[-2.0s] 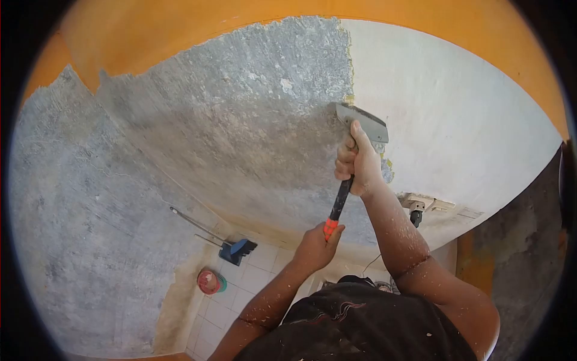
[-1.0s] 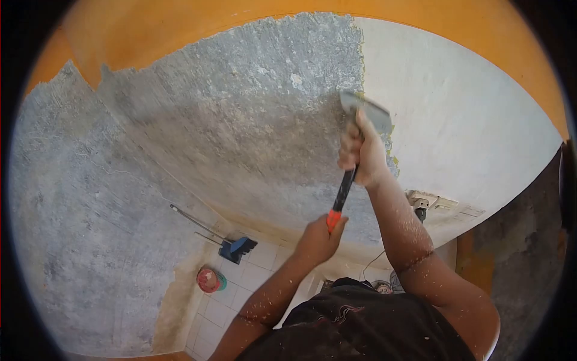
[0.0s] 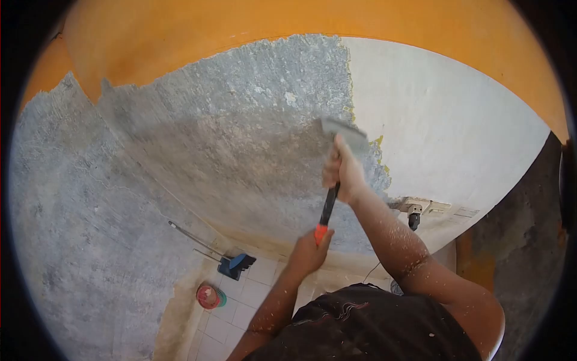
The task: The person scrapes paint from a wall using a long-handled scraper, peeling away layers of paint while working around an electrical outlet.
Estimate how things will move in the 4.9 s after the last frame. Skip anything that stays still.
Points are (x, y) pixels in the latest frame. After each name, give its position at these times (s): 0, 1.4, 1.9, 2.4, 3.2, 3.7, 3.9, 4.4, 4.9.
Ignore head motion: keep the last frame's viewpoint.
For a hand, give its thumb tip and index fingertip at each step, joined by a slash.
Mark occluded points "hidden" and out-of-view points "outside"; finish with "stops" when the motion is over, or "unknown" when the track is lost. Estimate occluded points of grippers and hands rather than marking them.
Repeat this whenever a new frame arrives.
long-handled scraper with black and orange grip: (334, 187) (318, 198) (358, 201) (362, 191) (362, 193) (366, 190) (360, 194) (354, 186) (330, 185)
left hand: (331, 232)/(323, 239) (317, 256)/(312, 245) (345, 256)/(340, 249) (356, 247)/(350, 238) (355, 247)/(347, 237) (362, 247)/(354, 236) (355, 247)/(347, 236) (349, 240)/(341, 230) (324, 244)/(319, 233)
right hand: (340, 136)/(340, 161) (350, 212)/(345, 209) (368, 193)/(369, 188) (370, 181)/(370, 177) (368, 184)/(369, 182) (371, 179)/(374, 177) (366, 185)/(370, 180) (360, 178)/(362, 172) (364, 199)/(367, 176)

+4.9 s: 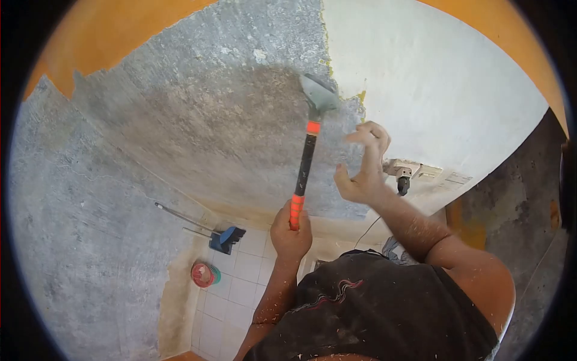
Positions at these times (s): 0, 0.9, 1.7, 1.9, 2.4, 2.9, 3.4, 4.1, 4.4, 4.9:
long-handled scraper with black and orange grip: (309, 146) (340, 166) (337, 162) (337, 159) (339, 173) (333, 146) (327, 142) (323, 122) (324, 136) (317, 117)
left hand: (306, 211)/(299, 199) (329, 216)/(326, 220) (329, 213)/(322, 216) (333, 212)/(328, 214) (336, 217)/(330, 222) (326, 200)/(319, 204) (318, 199)/(310, 205) (315, 185)/(308, 197) (318, 196)/(312, 210) (309, 181)/(300, 197)
right hand: (347, 160)/(348, 133) (359, 118)/(341, 132) (357, 117)/(341, 134) (353, 111)/(341, 130) (348, 122)/(341, 142) (350, 92)/(339, 113) (343, 88)/(337, 112) (342, 60)/(334, 84) (336, 86)/(333, 111) (338, 55)/(332, 82)

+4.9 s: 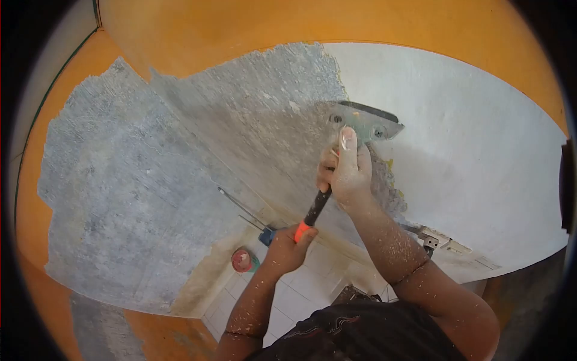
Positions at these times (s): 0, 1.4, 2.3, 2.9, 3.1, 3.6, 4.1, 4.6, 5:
long-handled scraper with black and orange grip: (330, 181) (337, 190) (330, 180) (334, 183) (323, 165) (330, 178) (320, 158) (315, 153) (322, 161)
left hand: (316, 232)/(309, 241) (321, 237)/(312, 246) (313, 231)/(302, 245) (322, 234)/(312, 252) (310, 219)/(302, 238) (320, 230)/(313, 245) (307, 212)/(297, 234) (301, 214)/(292, 237) (307, 219)/(297, 242)
right hand: (350, 127)/(340, 157) (352, 140)/(344, 166) (346, 121)/(337, 154) (344, 130)/(340, 164) (333, 98)/(330, 137) (331, 113)/(331, 144) (324, 93)/(321, 127) (326, 87)/(318, 118) (331, 96)/(326, 131)

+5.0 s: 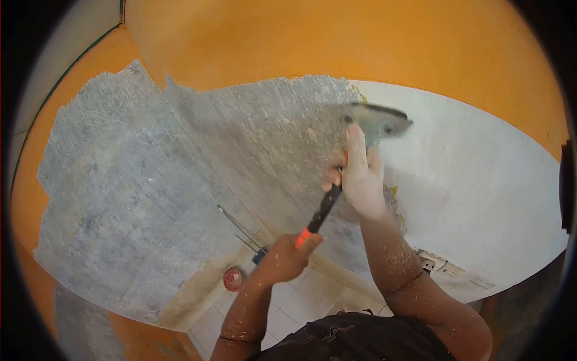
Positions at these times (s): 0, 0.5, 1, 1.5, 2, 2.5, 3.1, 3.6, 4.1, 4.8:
long-handled scraper with black and orange grip: (339, 184) (344, 190) (332, 175) (329, 181) (330, 181) (321, 173) (325, 176) (329, 182) (326, 173) (329, 181)
left hand: (318, 237)/(306, 258) (322, 242)/(309, 262) (301, 232)/(287, 253) (288, 248)/(280, 226) (296, 253)/(292, 234) (288, 243)/(285, 226) (298, 238)/(297, 222) stops
right hand: (354, 127)/(347, 158) (357, 140)/(349, 169) (354, 121)/(340, 140) (353, 121)/(340, 136) (349, 117)/(343, 138) (335, 109)/(327, 126) (339, 117)/(334, 148) (347, 122)/(340, 145) (345, 114)/(337, 139) (345, 118)/(340, 145)

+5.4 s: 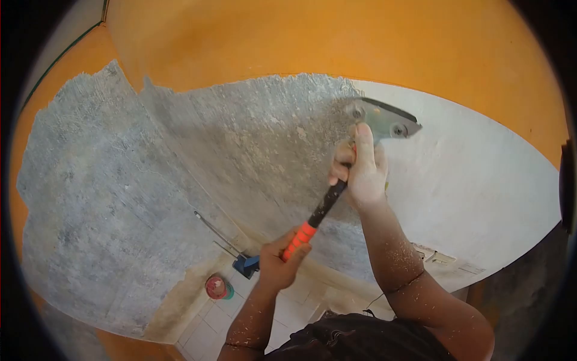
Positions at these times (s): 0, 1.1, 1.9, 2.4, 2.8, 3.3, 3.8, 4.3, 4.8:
long-handled scraper with black and orange grip: (340, 184) (361, 246) (366, 232) (366, 244) (365, 247) (360, 240) (363, 251) (350, 236) (353, 224)
left hand: (309, 246)/(305, 229) (342, 281)/(340, 294) (347, 267)/(343, 286) (340, 281)/(336, 302) (343, 281)/(338, 303) (338, 273)/(334, 296) (342, 286)/(339, 302) (319, 299)/(327, 265) (332, 273)/(334, 256)
right hand: (364, 125)/(351, 144) (374, 210)/(366, 224) (377, 190)/(373, 209) (378, 207)/(372, 221) (377, 204)/(372, 221) (372, 202)/(365, 216) (373, 211)/(368, 229) (375, 190)/(362, 200) (372, 174)/(360, 185)

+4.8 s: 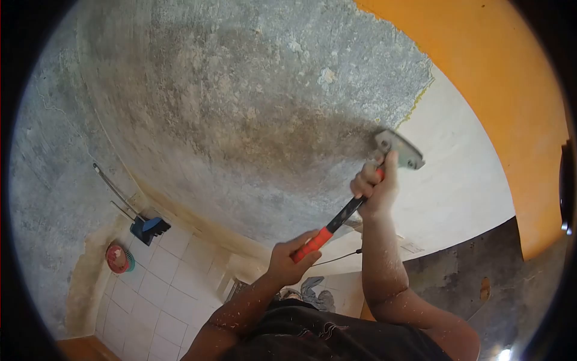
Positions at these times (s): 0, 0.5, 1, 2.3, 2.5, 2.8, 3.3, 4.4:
long-handled scraper with black and orange grip: (357, 200) (347, 210) (346, 221) (352, 210) (348, 212) (348, 211) (356, 211) (381, 185)
left hand: (318, 254)/(314, 234) (312, 258)/(310, 241) (317, 265)/(315, 248) (315, 259)/(317, 240) (309, 261)/(311, 245) (314, 260)/(313, 241) (318, 263)/(319, 241) (331, 244)/(331, 220)
right hand: (397, 153)/(379, 160) (377, 165)/(363, 176) (375, 174)/(363, 186) (385, 165)/(371, 175) (377, 167)/(364, 184) (377, 165)/(363, 178) (383, 159)/(371, 169) (415, 133)/(401, 151)

